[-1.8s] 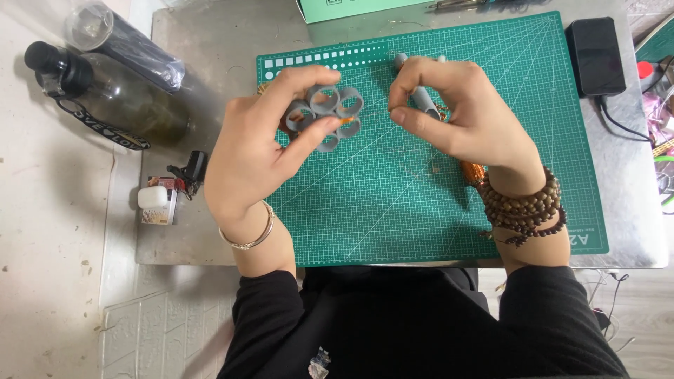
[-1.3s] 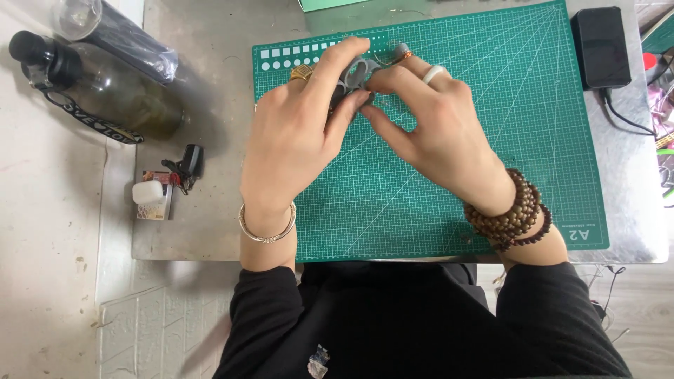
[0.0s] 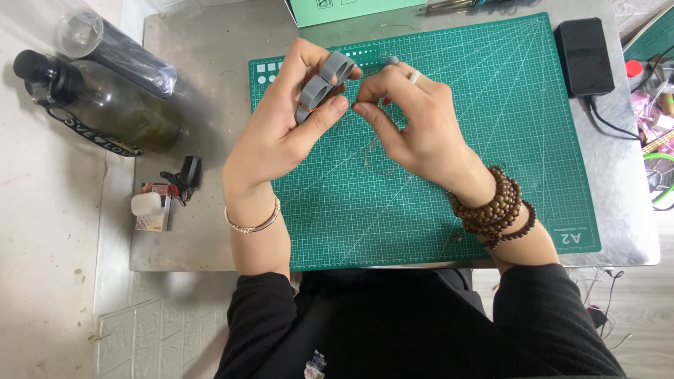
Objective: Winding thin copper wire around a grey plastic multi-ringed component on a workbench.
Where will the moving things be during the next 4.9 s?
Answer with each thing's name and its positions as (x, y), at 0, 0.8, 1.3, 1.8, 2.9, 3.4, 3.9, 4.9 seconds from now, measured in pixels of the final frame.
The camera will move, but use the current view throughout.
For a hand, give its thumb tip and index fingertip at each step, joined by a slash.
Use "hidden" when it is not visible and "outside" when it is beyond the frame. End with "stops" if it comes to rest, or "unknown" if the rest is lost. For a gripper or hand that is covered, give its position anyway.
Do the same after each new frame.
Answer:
grey plastic multi-ring component: (322, 86) (296, 84) (342, 91) (347, 107) (334, 122) (306, 130) (278, 132) (301, 109)
thin copper wire strand: (353, 105) (359, 99) (365, 108) hidden hidden (347, 137) (345, 135) (354, 119)
left hand: (344, 97)/(339, 81) (318, 86)/(310, 76) (361, 95)/(353, 78) (365, 109)/(358, 92) (350, 124)/(338, 112) (323, 127)/(315, 120) (297, 129)/(291, 116) (320, 105)/(301, 83)
right hand: (359, 102)/(367, 105) (378, 95)/(377, 86) (356, 114)/(359, 104) (359, 129)/(363, 128) (360, 135)/(366, 136) (361, 135)/(362, 137) (366, 131)/(370, 134) (353, 123)/(361, 126)

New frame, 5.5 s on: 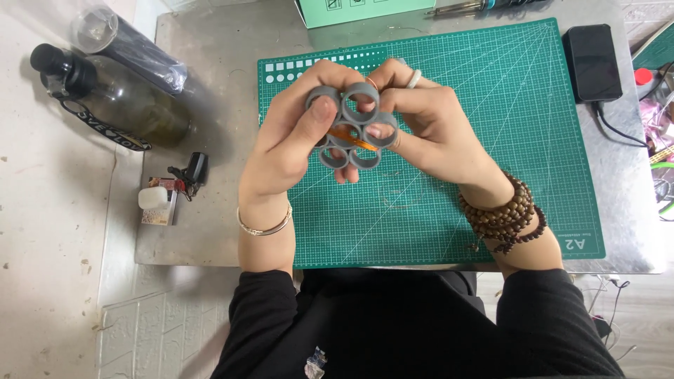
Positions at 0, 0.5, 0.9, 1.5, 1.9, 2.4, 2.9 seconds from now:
grey plastic multi-ring component: (351, 126) (364, 113) (367, 102) (279, 86) (189, 76) (149, 70) (246, 74)
thin copper wire strand: (373, 84) (371, 89) (370, 92) (368, 97) (364, 118) (389, 76) (393, 116)
left hand: (337, 105)/(367, 97) (353, 80)/(372, 32) (389, 144)/(379, 59) (298, 97)/(306, 52) (194, 68)/(199, 21) (155, 58)/(149, 18) (262, 67)/(270, 42)
right hand: (372, 131)/(369, 136) (367, 129)/(362, 128) (372, 120)/(377, 126) (396, 93)/(389, 92) (467, 32)/(465, 46) outside/(555, 12) (495, 37)/(483, 26)

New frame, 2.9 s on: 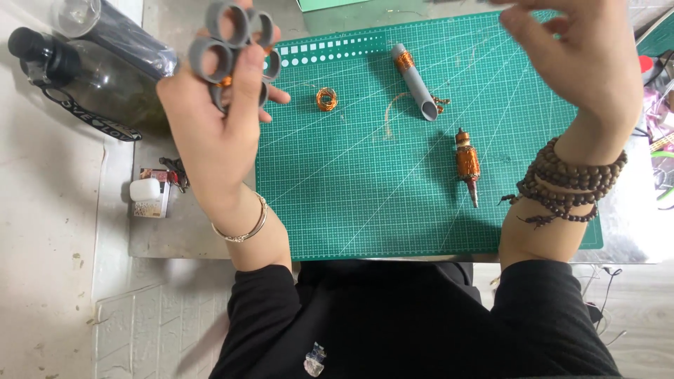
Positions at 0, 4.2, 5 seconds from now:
grey plastic multi-ring component: (234, 58) (258, 77) (298, 80)
thin copper wire strand: (392, 103) (348, 148) (354, 144)
left hand: (251, 50)/(260, 22) (281, 84)/(281, 43) (319, 88)/(315, 71)
right hand: (500, 19)/(487, 7) (537, 366)/(581, 342) (358, 204)/(381, 188)

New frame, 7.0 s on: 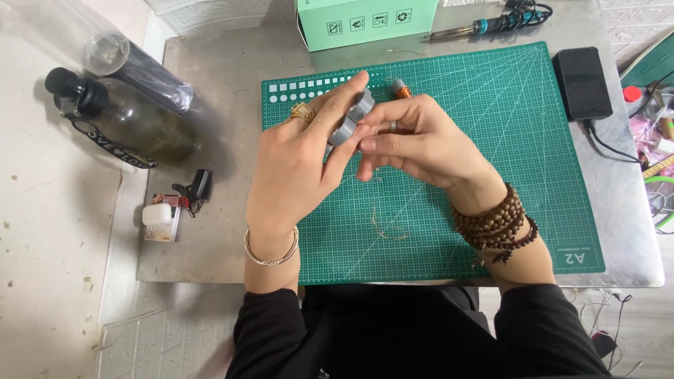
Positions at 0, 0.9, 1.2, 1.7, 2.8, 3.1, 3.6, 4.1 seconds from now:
grey plastic multi-ring component: (350, 120) (339, 119) (344, 120) (346, 121) (305, 125) (300, 123) (294, 127) (296, 132)
thin copper wire strand: (373, 177) (358, 141) (370, 141) (373, 141) (372, 120) (371, 121) (374, 111) (376, 109)
left hand: (359, 128)/(361, 81) (357, 131)/(352, 81) (365, 137)/(359, 85) (367, 134)/(360, 95) (321, 131)/(317, 99) (313, 132)/(309, 99) (304, 134)/(304, 101) (306, 133)/(310, 105)
right hand: (364, 146)/(350, 139) (356, 141)/(357, 141) (363, 140)/(372, 143) (375, 145)/(383, 147) (414, 115)/(413, 117) (424, 109)/(431, 112) (438, 94)/(442, 97) (444, 89)/(450, 91)

